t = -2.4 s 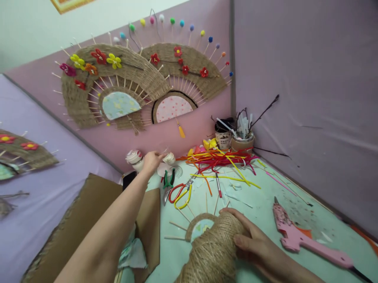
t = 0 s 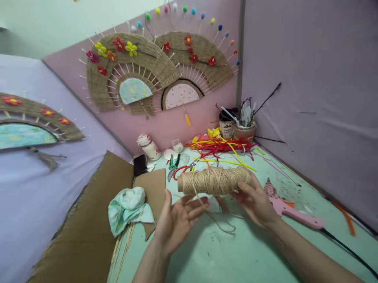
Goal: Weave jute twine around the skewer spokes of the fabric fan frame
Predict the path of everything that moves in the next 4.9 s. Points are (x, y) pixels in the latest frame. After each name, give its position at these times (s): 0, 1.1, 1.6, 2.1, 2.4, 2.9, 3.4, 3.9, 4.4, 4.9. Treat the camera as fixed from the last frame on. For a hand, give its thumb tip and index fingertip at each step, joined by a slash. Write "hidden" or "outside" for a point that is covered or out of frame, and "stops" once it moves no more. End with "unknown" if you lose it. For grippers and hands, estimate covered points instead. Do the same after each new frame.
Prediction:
jute twine spool: (215, 182) (226, 186) (228, 164) (175, 158) (169, 172) (150, 182) (162, 181) (142, 184) (148, 183) (168, 184)
loose length of jute twine: (220, 225) (186, 281) outside (165, 282) (172, 260) (172, 259) (176, 259) outside outside (218, 276)
left hand: (171, 188)/(198, 193) (154, 233)/(156, 249) (122, 241)/(125, 251) (139, 202)/(141, 193) (146, 191)/(152, 183) (140, 200)/(138, 195) (142, 197)/(148, 193) (131, 201)/(137, 195) (132, 204)/(131, 199) (146, 199)/(148, 195)
right hand: (238, 180)/(239, 169) (266, 187)/(256, 171) (258, 159)/(250, 154) (195, 148)/(202, 128) (177, 170)/(179, 148) (156, 203)/(161, 196) (200, 136)/(205, 147) (240, 159)/(250, 148) (169, 187)/(169, 181) (180, 160)/(185, 167)

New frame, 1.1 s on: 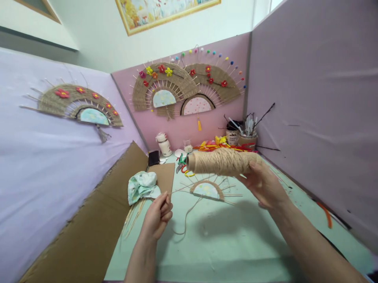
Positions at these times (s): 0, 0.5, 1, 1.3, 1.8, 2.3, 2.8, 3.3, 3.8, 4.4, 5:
jute twine spool: (222, 163) (226, 151) (190, 139) (183, 153) (167, 160) (174, 163) (158, 164) (165, 161) (179, 166) (184, 173) (162, 162)
loose length of jute twine: (187, 216) (169, 220) (175, 215) (179, 211) (179, 215) (179, 215) (178, 216) (205, 232) (211, 227) (214, 214) (208, 218)
left hand: (167, 190)/(167, 203) (142, 196)/(142, 205) (160, 168)/(161, 165) (164, 165)/(168, 162) (158, 172)/(156, 168) (158, 172)/(163, 171) (149, 175)/(154, 172) (152, 173)/(152, 171) (162, 173)/(163, 171) (163, 173)/(166, 174) (150, 175)/(151, 172)
right hand: (248, 162)/(245, 155) (246, 146)/(243, 145) (204, 131)/(210, 122) (190, 148)/(193, 136) (171, 172)/(174, 171) (208, 130)/(211, 139) (228, 132)/(235, 128) (183, 157)/(182, 157) (192, 144)/(195, 151) (236, 121)/(231, 127) (202, 153)/(201, 163)

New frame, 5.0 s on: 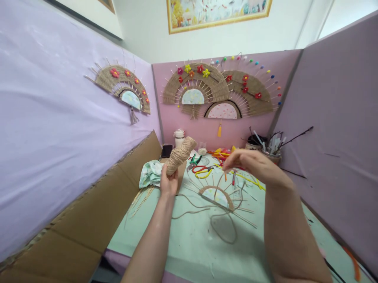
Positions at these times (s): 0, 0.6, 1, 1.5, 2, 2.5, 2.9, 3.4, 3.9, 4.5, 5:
jute twine spool: (180, 156) (187, 167) (184, 164) (181, 162) (187, 158) (191, 167) (184, 161) (171, 157) (181, 157) (193, 167) (186, 163)
loose length of jute twine: (222, 220) (210, 232) (216, 227) (223, 226) (220, 227) (220, 227) (221, 227) (223, 227) (222, 227) (220, 226) (225, 224)
left hand: (166, 164)/(168, 162) (175, 165)/(175, 165) unknown
right hand: (235, 155)/(229, 164) (200, 157)/(200, 166) (230, 144)/(231, 152) (274, 135)/(267, 139) (199, 166)/(199, 158) (215, 148)/(216, 157) (248, 135)/(243, 144) (298, 132)/(291, 141) (209, 159)/(211, 151) (212, 149)/(211, 157) (258, 133)/(252, 139)

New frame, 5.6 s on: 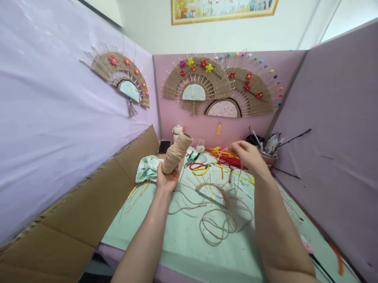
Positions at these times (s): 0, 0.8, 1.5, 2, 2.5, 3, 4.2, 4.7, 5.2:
jute twine spool: (176, 153) (192, 165) (184, 158) (187, 155) (196, 172) (201, 176) (228, 144) (226, 141) (237, 141)
loose length of jute twine: (221, 221) (218, 220) (223, 218) (219, 222) (219, 221) (224, 219) (221, 211) (221, 207) (232, 217)
left hand: (162, 161)/(169, 160) (173, 162)/(175, 164) (169, 162)/(176, 161) (165, 161)/(170, 161) (172, 162)/(174, 162) (177, 163)/(178, 165) (220, 135)/(215, 137) (219, 134)/(215, 128) (200, 178)/(198, 180)
right hand: (233, 144)/(232, 147) (224, 143)/(222, 149) (304, 137)/(297, 137) (207, 157)/(208, 147) (220, 146)/(219, 154) (279, 134)/(272, 139) (201, 178)/(200, 182) (209, 164)/(210, 171) (240, 138)/(240, 142)

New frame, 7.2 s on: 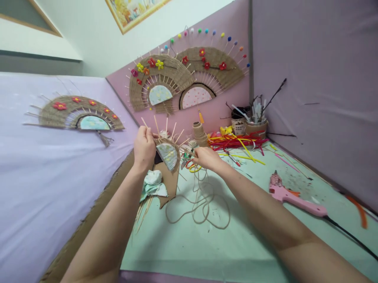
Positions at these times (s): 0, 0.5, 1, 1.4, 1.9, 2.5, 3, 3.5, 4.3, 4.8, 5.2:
fabric fan frame with skewer spokes: (168, 155) (153, 206) (156, 177) (160, 173) (143, 175) (162, 192) (181, 202) (190, 214) (194, 200) (167, 185) (162, 182)
loose length of jute twine: (205, 202) (213, 212) (214, 208) (209, 209) (216, 200) (208, 186) (209, 204) (206, 212) (206, 212) (204, 205) (194, 202)
left hand: (151, 127)/(153, 134) (177, 166)/(169, 164) (152, 144)/(152, 150) (149, 140)/(150, 146) (122, 155)/(126, 158) (153, 178)/(153, 182) (165, 177)/(165, 182) (180, 180)/(180, 186) (192, 194)/(196, 193) (167, 179)/(170, 178) (161, 177)/(165, 172)
right hand: (197, 159)/(196, 159) (232, 137)/(232, 137) (214, 163)/(209, 151) (182, 167)/(185, 167) (230, 140)/(226, 137) (195, 215)/(194, 214) (205, 148)/(202, 145) (186, 168)/(190, 171) (188, 163)/(190, 163) (197, 154)/(199, 153) (205, 209)/(198, 190)

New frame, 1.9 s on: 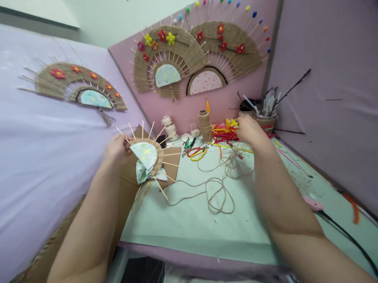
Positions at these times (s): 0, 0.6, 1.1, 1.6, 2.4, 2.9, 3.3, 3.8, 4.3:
fabric fan frame with skewer spokes: (146, 156) (163, 176) (180, 187) (188, 198) (194, 186) (168, 169) (163, 166) (164, 164) (161, 163)
loose length of jute twine: (219, 187) (214, 173) (211, 190) (209, 196) (211, 196) (208, 189) (200, 186) stops
pink hot glue gun: (313, 204) (313, 204) (313, 204) (313, 204) (313, 204) (313, 204) (313, 204) (280, 186) (266, 177)
left hand: (125, 135)/(128, 138) (154, 162)/(154, 166) (167, 162)/(166, 167) (181, 166)/(181, 171) (194, 180)/(197, 180) (169, 164)/(172, 163) (163, 161)/(167, 157) (164, 161)/(167, 156) (165, 162)/(163, 156)
right hand: (237, 131)/(233, 127) (194, 199)/(193, 199) (210, 138)/(207, 134) (188, 155)/(192, 158) (191, 150)/(193, 150) (201, 142)/(203, 141) (204, 195)/(199, 177) (284, 190)/(288, 178) (264, 179)/(272, 183)

